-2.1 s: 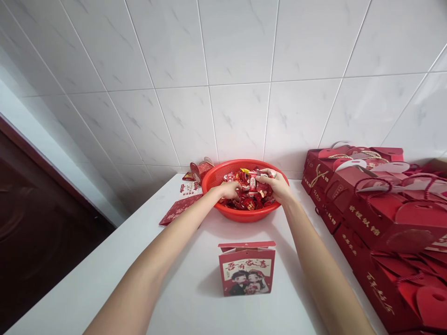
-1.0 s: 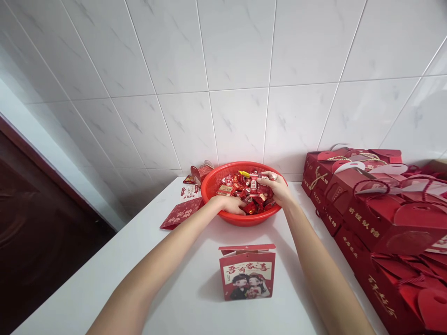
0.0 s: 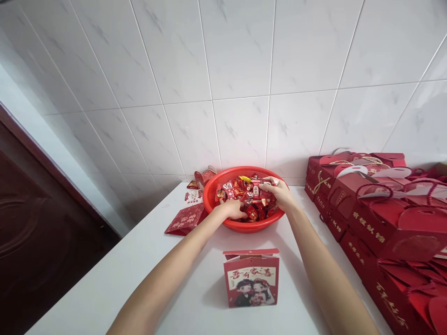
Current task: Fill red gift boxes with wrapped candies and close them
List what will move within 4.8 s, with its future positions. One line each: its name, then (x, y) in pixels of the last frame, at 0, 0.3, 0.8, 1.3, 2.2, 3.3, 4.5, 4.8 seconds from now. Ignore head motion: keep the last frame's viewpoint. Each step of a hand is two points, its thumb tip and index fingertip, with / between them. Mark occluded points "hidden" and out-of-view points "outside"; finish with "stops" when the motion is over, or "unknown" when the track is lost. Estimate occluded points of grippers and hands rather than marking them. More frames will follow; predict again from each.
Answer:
red gift box with cartoon wedding couple: (251, 280) (251, 280) (251, 280) (251, 280) (251, 280) (254, 256) (242, 239) (251, 250)
handful of wrapped candies: (263, 185) (264, 184) (264, 184) (264, 182) (261, 185) (263, 177) (258, 197) (253, 203)
left hand: (247, 217)/(243, 215) (251, 218)/(247, 219) (249, 211)/(248, 215) (241, 194)/(246, 192) (245, 189)/(248, 184) (238, 227)/(242, 236) (230, 222)/(247, 216) (233, 239)/(233, 226)
right hand: (258, 185)/(262, 181) (259, 183)/(264, 180) (260, 183)/(265, 179) (261, 181)/(265, 178) (256, 185)/(260, 180) (259, 175)/(264, 168) (251, 200)/(251, 191) (247, 206)/(244, 200)

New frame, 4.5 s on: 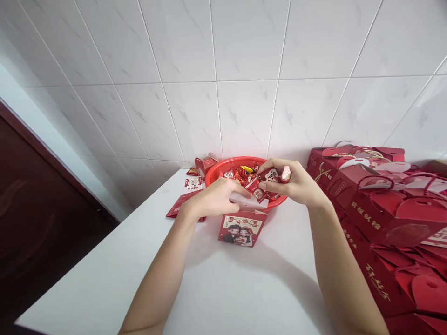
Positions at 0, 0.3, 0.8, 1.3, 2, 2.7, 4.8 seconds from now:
red gift box with cartoon wedding couple: (242, 224) (251, 234) (251, 234) (251, 234) (250, 233) (248, 231) hidden
handful of wrapped candies: (266, 182) (260, 189) (256, 192) (265, 181) hidden hidden hidden
left hand: (234, 207)/(250, 202) (237, 223)/(237, 211) (238, 226)/(243, 212) (238, 227)/(248, 204) (244, 219)/(251, 203) (238, 220)/(238, 217) (226, 206)/(228, 189)
right hand: (259, 185)/(259, 177) (254, 191)/(250, 185) (248, 193)/(241, 196) (243, 181)/(248, 191) (253, 183)/(253, 183) (258, 208)/(266, 213) outside

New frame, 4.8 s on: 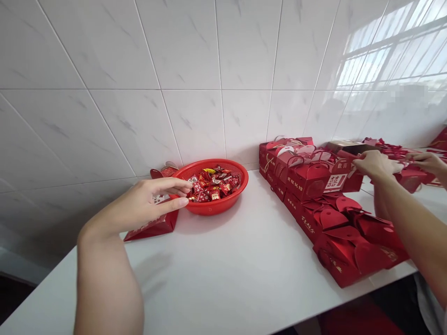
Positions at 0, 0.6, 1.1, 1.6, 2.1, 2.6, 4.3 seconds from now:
red gift box with gold characters: (154, 223) (154, 223) (154, 223) (161, 218) (193, 221) (201, 230) (216, 236)
left hand: (189, 202)/(190, 189) (152, 191)/(150, 187) (164, 211)/(155, 209) (155, 211)/(161, 199) (178, 214)/(183, 204) (203, 205)/(190, 215) (214, 189)/(217, 189)
right hand: (356, 159)/(356, 160) (338, 142)/(345, 153) (224, 205)/(220, 202) (170, 247)/(174, 234) (198, 200)/(206, 191) (209, 187)/(222, 203) (222, 190)/(219, 181)

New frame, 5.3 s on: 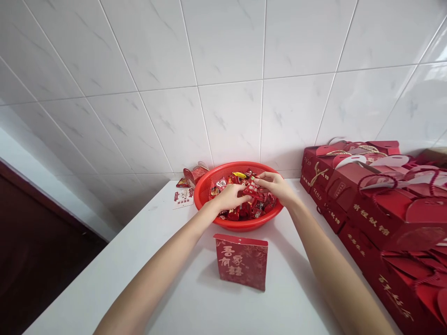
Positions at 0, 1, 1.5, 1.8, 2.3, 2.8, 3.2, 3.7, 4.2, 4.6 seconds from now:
handful of wrapped candies: (254, 188) (267, 180) stops
left hand: (250, 198)/(248, 199) (260, 219)/(257, 212) (256, 222)/(255, 220) (256, 221)/(262, 216) (254, 222)/(260, 216) unknown
right hand: (252, 179)/(258, 181) (263, 170)/(264, 171) (262, 172)/(264, 173) (263, 172)/(264, 173) (262, 173)/(264, 172) (264, 171)/(266, 173) stops

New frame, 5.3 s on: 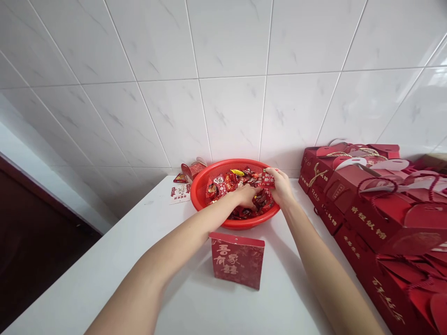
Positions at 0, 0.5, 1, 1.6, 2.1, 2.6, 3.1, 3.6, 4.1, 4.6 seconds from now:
left hand: (255, 211)/(262, 195) (256, 197)/(261, 187) (248, 178)/(255, 163) (262, 177)/(258, 176) (265, 177)/(262, 176) (260, 167)/(257, 170) (263, 174)/(260, 178) (256, 207)/(263, 199) (257, 212)/(260, 201) (258, 209)/(258, 205)
right hand: (265, 170)/(266, 170) (266, 169)/(268, 170) (264, 169)/(268, 170) (265, 168)/(268, 169) (266, 167)/(269, 168) (263, 168)/(265, 168) (263, 168)/(266, 168) (270, 166)/(275, 168) stops

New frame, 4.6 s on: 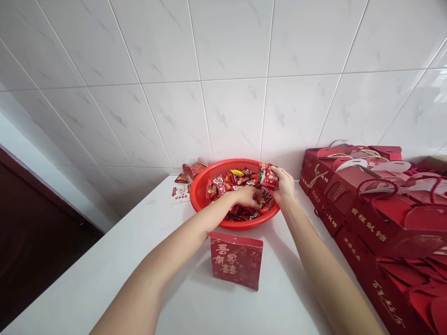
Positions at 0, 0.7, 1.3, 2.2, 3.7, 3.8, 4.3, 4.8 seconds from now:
left hand: (257, 209)/(258, 205) (258, 217)/(266, 211) (259, 202)/(256, 206) (243, 222)/(250, 223) (252, 184)/(256, 177) (252, 182)/(257, 176) (254, 186)/(254, 179) (253, 191)/(251, 181)

